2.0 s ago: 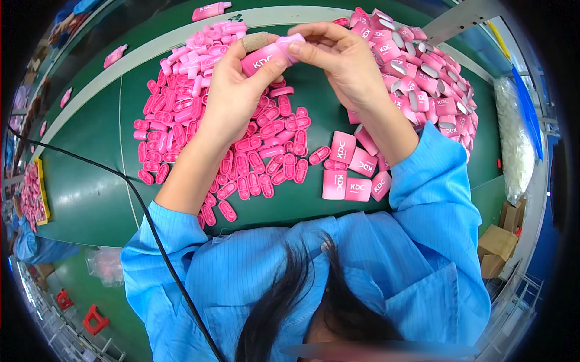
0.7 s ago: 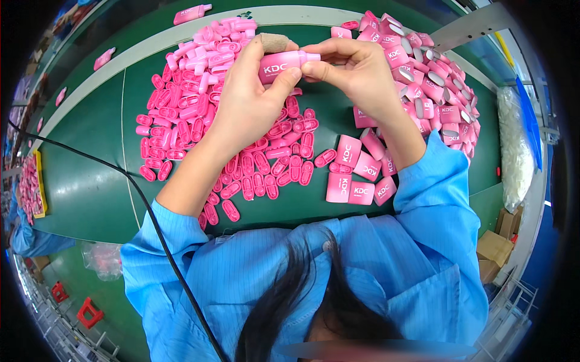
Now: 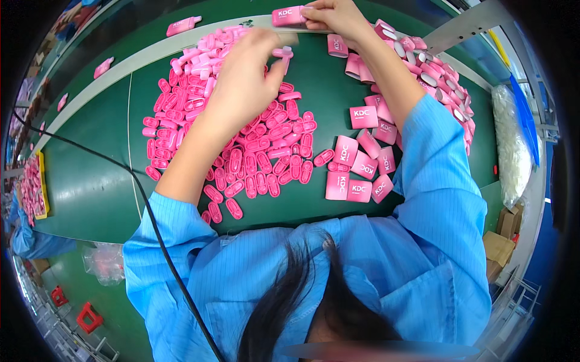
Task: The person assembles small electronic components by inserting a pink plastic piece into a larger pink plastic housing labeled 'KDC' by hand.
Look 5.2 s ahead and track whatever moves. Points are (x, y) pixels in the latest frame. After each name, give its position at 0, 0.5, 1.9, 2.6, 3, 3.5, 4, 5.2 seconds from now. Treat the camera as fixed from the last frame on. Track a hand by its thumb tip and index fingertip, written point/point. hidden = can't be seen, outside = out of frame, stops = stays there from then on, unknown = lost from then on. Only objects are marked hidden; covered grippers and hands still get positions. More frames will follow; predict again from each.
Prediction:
pink KDC housing: (288, 16) (245, 11) stops
pink KDC housing: (337, 45) (335, 44) (316, 57) (316, 61) (308, 64) (269, 53) (277, 59) (314, 51)
light pink nozzle cap: (307, 12) (262, 7) stops
dark pink oval plug: hidden (307, 82) (287, 56) (290, 60) (283, 63) (248, 59) (260, 63) (287, 53)
left hand: (282, 59)/(285, 39) (300, 85)/(302, 74) (290, 68)/(285, 50) (293, 67)/(288, 54) (295, 71)/(288, 61) (288, 51)/(291, 31) (278, 71)/(274, 31) (287, 60)/(287, 47)
right hand: (304, 12)/(303, 14) (330, 30)/(329, 19) (316, 62)/(309, 48) (314, 69)/(309, 49) (310, 72)/(306, 51) (279, 54)/(278, 31) (288, 65)/(288, 46) (311, 63)/(308, 43)

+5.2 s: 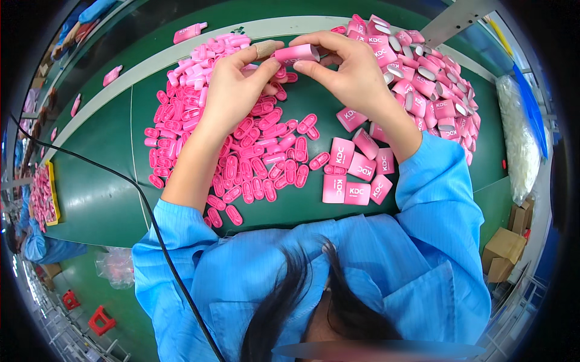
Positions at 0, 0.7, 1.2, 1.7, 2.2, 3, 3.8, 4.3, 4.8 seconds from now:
pink KDC housing: (299, 54) (300, 60) (299, 63) (296, 64) (291, 65) (233, 56) (275, 78) (276, 83) (273, 84)
light pink nozzle cap: (268, 52) (268, 52) (268, 52) (268, 52) (268, 52) (270, 50) (302, 69) (305, 76) (303, 76)
left hand: (278, 65)/(279, 51) (277, 67)/(273, 52) (281, 71)/(278, 55) (282, 72)/(279, 55) (286, 74)/(281, 58) (236, 45)/(241, 37) (294, 82)/(288, 61) (295, 88)/(290, 66) (295, 86)/(289, 66)
right hand: (301, 66)/(298, 45) (303, 67)/(300, 52) (307, 70)/(300, 53) (308, 71)/(302, 52) (304, 73)/(304, 52) (271, 45)/(279, 39) (305, 71)/(301, 62) (307, 80)/(302, 72) (305, 79)/(299, 69)

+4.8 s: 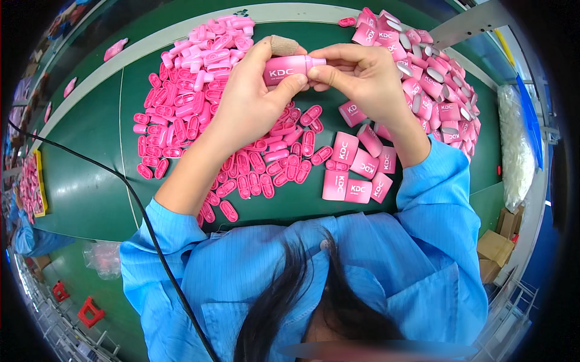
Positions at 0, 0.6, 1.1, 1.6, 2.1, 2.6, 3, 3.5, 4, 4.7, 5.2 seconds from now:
pink KDC housing: (285, 70) outside outside stops
pink KDC housing: (353, 112) (353, 112) (357, 111) (319, 55) (318, 58) (312, 58) (235, 33) (243, 39) (273, 58) (274, 64) (282, 73)
light pink nozzle cap: (315, 64) outside outside outside stops
light pink nozzle cap: hidden hidden hidden hidden hidden hidden hidden (279, 37) (311, 46) (310, 56) (313, 67)
dark pink oval plug: hidden hidden (322, 94) (286, 49) (293, 54) (288, 57) hidden hidden hidden hidden hidden
left hand: (303, 75)/(298, 53) (285, 37)/(294, 10) (297, 112)/(315, 102) (289, 55)/(287, 35) (295, 63)/(293, 46) (300, 66)/(295, 45) (239, 23)/(243, 12) (260, 35)/(256, 18) (294, 60)/(290, 42) (302, 71)/(292, 47) (305, 83)/(297, 58)
right hand: (315, 67)/(307, 57) outside (361, 101)/(346, 83) (319, 67)/(316, 49) (316, 64)/(312, 51) (314, 69)/(315, 50) (278, 24)/(277, 1) (285, 44)/(283, 31) (316, 48)/(305, 44) (311, 60)/(307, 47) (311, 73)/(306, 62)

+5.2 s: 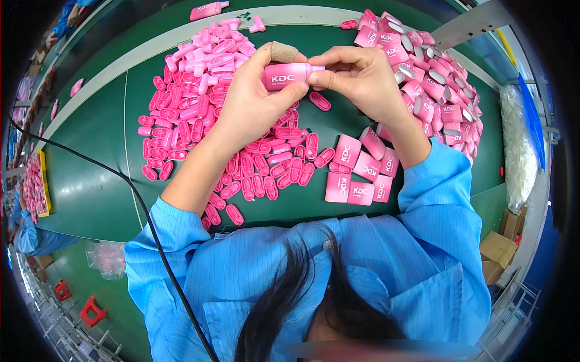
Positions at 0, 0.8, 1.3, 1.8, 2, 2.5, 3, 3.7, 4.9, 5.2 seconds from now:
pink KDC housing: (285, 77) (274, 36) (218, 4) stops
pink KDC housing: (347, 151) (347, 151) (347, 151) (347, 151) (347, 151) (323, 49) (316, 56) (280, 42) (276, 56) (277, 61)
light pink nozzle cap: (314, 71) (305, 28) hidden hidden hidden (223, 4) stops
dark pink oval plug: (319, 100) (319, 100) (328, 102) (267, 50) (275, 46) (292, 51) (291, 55) (256, 46) hidden hidden
left hand: (307, 87)/(300, 62) (291, 42)/outside (315, 107)/(321, 94) (268, 53)/(271, 42) (278, 50)/(281, 40) (295, 59)/(295, 50) (293, 61)/(286, 47) (283, 49)/(285, 16) (295, 55)/(288, 35) (296, 62)/(289, 42)
right hand: (313, 77)/(308, 66) (309, 29)/(305, 24) (314, 6)/(313, 1) (315, 57)/(315, 47) (351, 133)/(353, 110) (333, 54)/(327, 37) (322, 63)/(318, 45) (287, 52)/(284, 31) (303, 52)/(300, 43) (310, 52)/(301, 43)

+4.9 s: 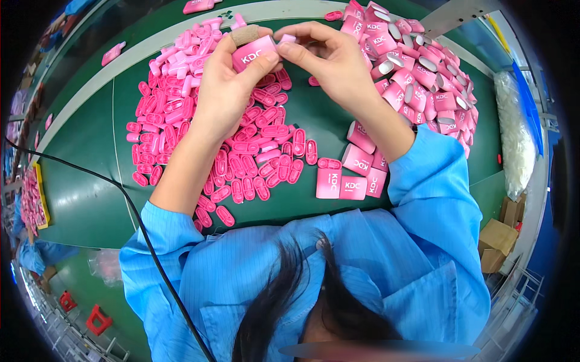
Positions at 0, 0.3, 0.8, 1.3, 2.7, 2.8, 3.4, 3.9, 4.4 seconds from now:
pink KDC housing: (255, 55) (256, 61) (263, 66) (267, 67) (250, 63) (251, 50) (262, 1) stops
light pink nozzle cap: (286, 42) (284, 51) (295, 56) (301, 57) (282, 53) (281, 37) outside stops
dark pink oval plug: (314, 81) (314, 81) (314, 81) (314, 81) (314, 81) (314, 81) (319, 80) (256, 59) (287, 48)
left hand: (274, 53)/(267, 34) (275, 59)/(268, 40) (284, 68)/(277, 48) (288, 70)/(281, 50) (275, 65)/(259, 32) (270, 50)/(250, 21) (312, 88)/(313, 72) (271, 68)/(267, 54) (293, 70)/(287, 31)
right hand: (283, 49)/(280, 41) (289, 49)/(281, 40) (296, 60)/(291, 50) (300, 60)/(295, 55) (283, 52)/(280, 48) (279, 37)/(276, 34) outside (265, 38)/(265, 30) (330, 194)/(326, 159)

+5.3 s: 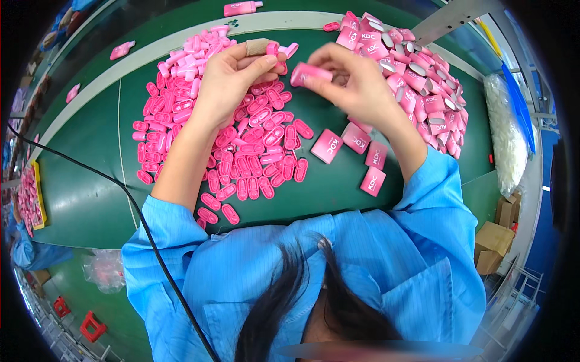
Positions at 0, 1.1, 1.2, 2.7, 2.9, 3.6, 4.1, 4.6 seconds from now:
pink KDC housing: (311, 77) (274, 44) (268, 45) (261, 63) (261, 65) (262, 66) (273, 78) (279, 83)
light pink nozzle cap: (289, 51) hidden hidden (294, 54) (293, 57) (294, 59) (304, 78) (304, 84)
dark pink oval plug: (273, 50) (252, 47) (247, 47) hidden hidden hidden hidden hidden
left hand: (275, 57)/(277, 48) (275, 48)/(270, 30) (272, 46)/(268, 30) (285, 66)/(277, 48) (285, 67)/(277, 48) (283, 66)/(277, 48) (291, 80)/(290, 66) (293, 90)/(292, 74)
right hand: (309, 85)/(312, 68) (282, 43)/(280, 30) (279, 42)/(276, 30) (295, 59)/(288, 44) (295, 61)/(288, 48) (294, 60)/(290, 49) (300, 87)/(307, 89) (300, 92)/(306, 87)

